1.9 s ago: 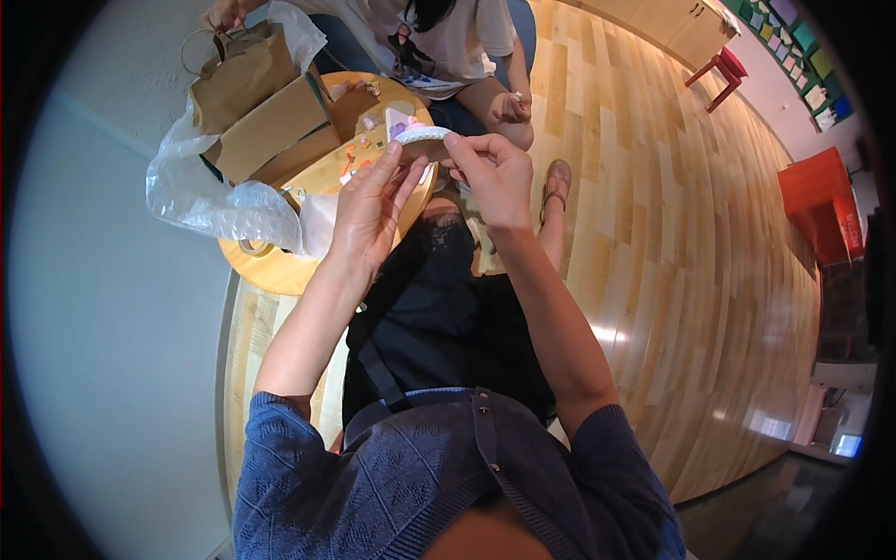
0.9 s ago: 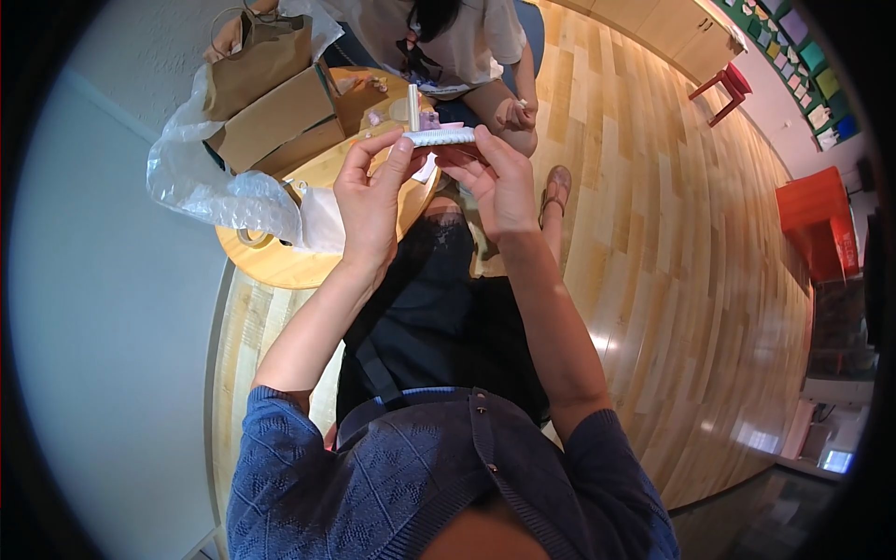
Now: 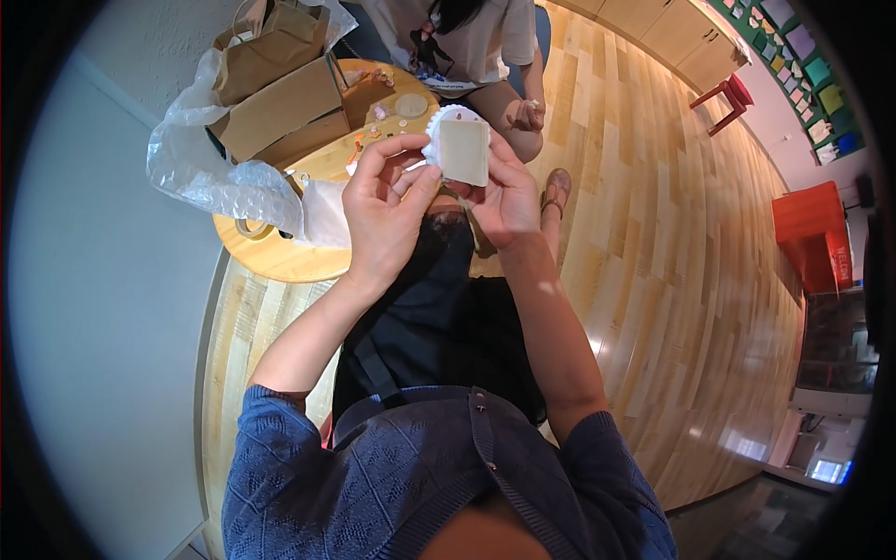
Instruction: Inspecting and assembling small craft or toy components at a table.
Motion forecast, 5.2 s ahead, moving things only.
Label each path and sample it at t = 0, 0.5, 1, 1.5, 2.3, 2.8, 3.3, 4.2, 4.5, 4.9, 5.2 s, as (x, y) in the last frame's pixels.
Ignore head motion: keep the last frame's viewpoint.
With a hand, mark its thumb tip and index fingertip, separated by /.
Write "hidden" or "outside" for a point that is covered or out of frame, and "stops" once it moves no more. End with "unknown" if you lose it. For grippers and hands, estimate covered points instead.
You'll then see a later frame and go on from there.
decorated round cardboard craft stand: (458, 144) (437, 144) (430, 152) (446, 207) (413, 203) (394, 192) stops
left hand: (437, 169)/(421, 139) (404, 164)/(399, 141) (400, 170)/(404, 152) (446, 229)/(433, 201) (422, 222)/(394, 194) (406, 209)/(376, 183) (412, 274)/(402, 236) (435, 324)/(441, 301) stops
right hand: (489, 145)/(470, 119) (483, 148)/(464, 133) (463, 158)/(462, 149) (469, 217)/(468, 213) (514, 243)/(521, 236) (516, 297)/(538, 280) (514, 302)/(544, 287) (513, 338)/(540, 315) (511, 334)/(539, 307) (513, 331)/(542, 298) (512, 331)/(541, 294)

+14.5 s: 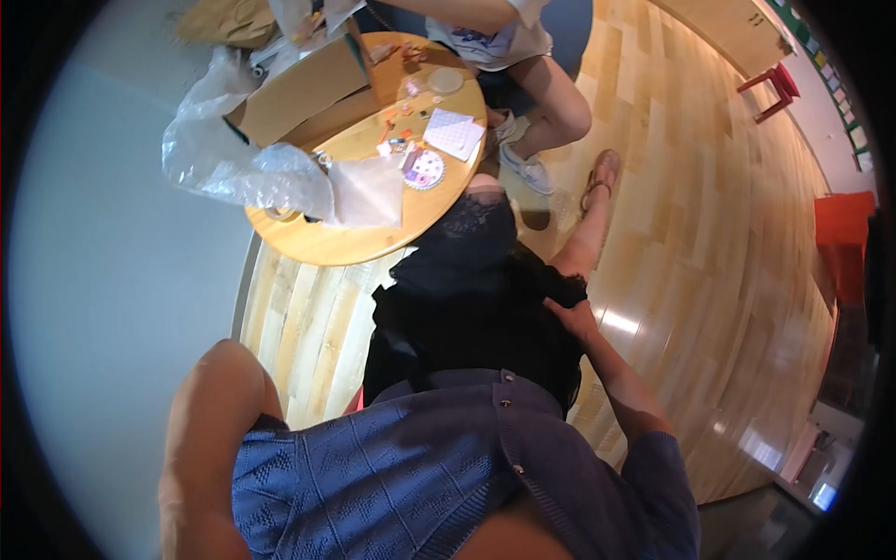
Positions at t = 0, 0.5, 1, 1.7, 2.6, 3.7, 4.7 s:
frosted plastic zip pouch: (364, 193) (364, 193) (364, 193) (370, 190) (364, 197) (441, 217) (449, 211)
right hand: (547, 303)/(566, 290) (550, 302)/(569, 285) (552, 301)/(569, 283) (551, 300)/(567, 289) (476, 246)/(468, 242) (477, 237)/(490, 246) (464, 267)/(469, 248)

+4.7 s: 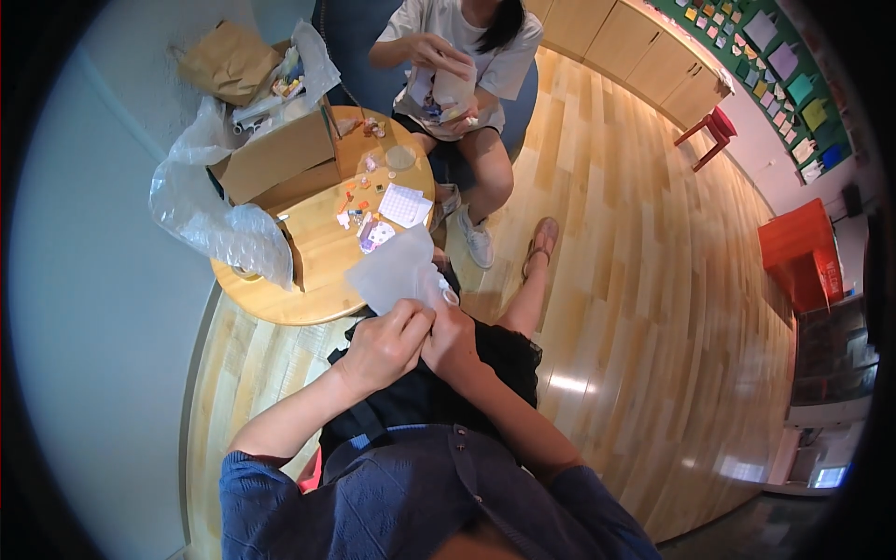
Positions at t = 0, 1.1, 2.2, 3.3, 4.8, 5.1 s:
frosted plastic zip pouch: (399, 273) (416, 319) (415, 321) (331, 281) stops
left hand: (423, 331)/(433, 317) (391, 305)/(391, 300) (393, 314)/(387, 325) (258, 254)/(245, 252) (363, 363)/(349, 345) (362, 306)/(358, 313)
right hand: (413, 324)/(417, 307) (424, 330)/(424, 318) (442, 320)/(435, 321) (457, 349)/(452, 343) (492, 353)/(529, 335) (491, 351)/(527, 335)

